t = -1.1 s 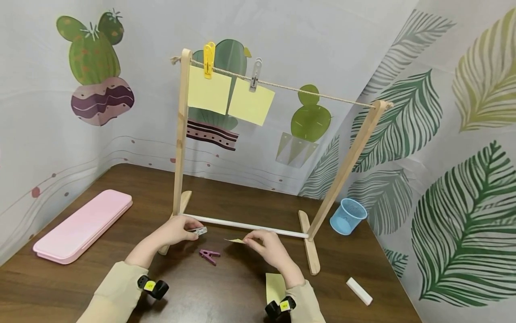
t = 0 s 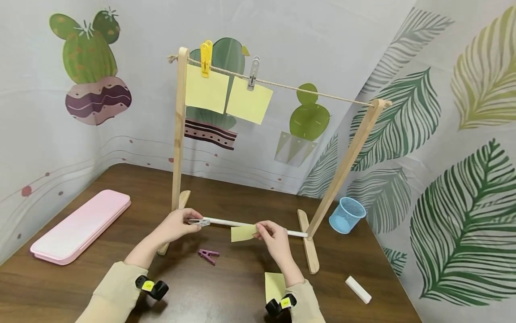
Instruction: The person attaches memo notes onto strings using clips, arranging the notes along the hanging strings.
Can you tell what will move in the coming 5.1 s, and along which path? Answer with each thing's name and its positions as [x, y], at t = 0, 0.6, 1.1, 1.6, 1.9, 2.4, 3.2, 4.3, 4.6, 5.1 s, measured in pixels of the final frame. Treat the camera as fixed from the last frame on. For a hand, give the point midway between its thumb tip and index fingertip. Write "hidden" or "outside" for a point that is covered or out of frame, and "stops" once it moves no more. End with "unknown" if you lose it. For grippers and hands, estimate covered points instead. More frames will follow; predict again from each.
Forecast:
gray clothespin: [199, 222] [199, 221] [199, 221] [200, 217] [202, 212] [209, 199] [246, 151] [301, 71] [299, 77] [297, 82]
yellow memo note: [244, 233] [244, 229] [245, 233] [244, 233] [245, 231] [250, 226] [267, 200] [289, 125] [289, 120] [290, 115]
left hand: [201, 224] [201, 223] [201, 223] [203, 217] [204, 212] [209, 198] [249, 150] [312, 63] stops
right hand: [257, 227] [252, 231] [254, 233] [255, 233] [254, 232] [259, 227] [276, 200] [298, 121] [298, 114] [300, 109]

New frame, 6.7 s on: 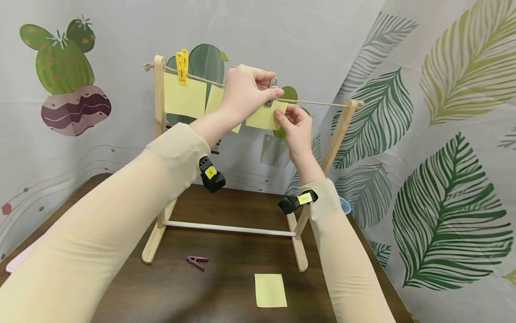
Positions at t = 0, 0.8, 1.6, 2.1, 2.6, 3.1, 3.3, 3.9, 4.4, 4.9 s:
left hand: [280, 81] [279, 81] [273, 110] [242, 161] [223, 201] [214, 228] [212, 237] [207, 258] [205, 264] [204, 266]
right hand: [277, 108] [278, 110] [281, 135] [278, 173] [271, 208] [265, 238] [262, 247] [256, 264] stops

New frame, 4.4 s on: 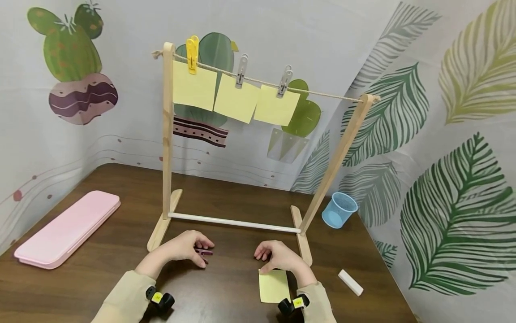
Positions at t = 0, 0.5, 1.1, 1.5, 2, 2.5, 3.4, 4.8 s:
yellow memo note: [273, 285] [270, 280] [265, 273] [264, 273] [263, 273] [262, 273] [266, 266] [265, 258]
right hand: [258, 266] [257, 262] [257, 255] [257, 257] [259, 267] [259, 269] [265, 260] [267, 255]

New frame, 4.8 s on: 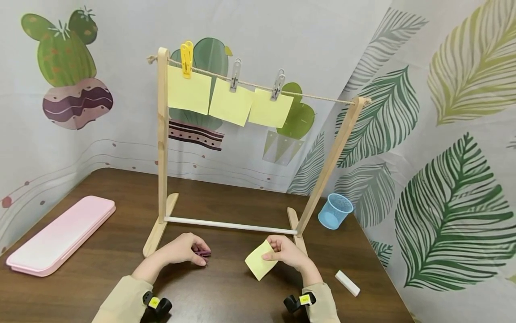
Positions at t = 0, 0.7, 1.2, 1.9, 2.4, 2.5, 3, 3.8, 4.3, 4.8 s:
purple clothespin: [202, 252] [212, 245] [227, 222] [268, 177] [302, 132] [309, 123] [328, 78] [325, 84] [321, 88] [320, 90]
yellow memo note: [262, 260] [264, 253] [271, 231] [294, 179] [308, 142] [310, 138] [309, 124] stops
left hand: [208, 261] [218, 250] [234, 229] [277, 180] [312, 134] [319, 125] [338, 76] [333, 72] [329, 73] [329, 75]
right hand: [263, 257] [265, 248] [274, 227] [300, 173] [313, 135] [315, 129] [318, 116] stops

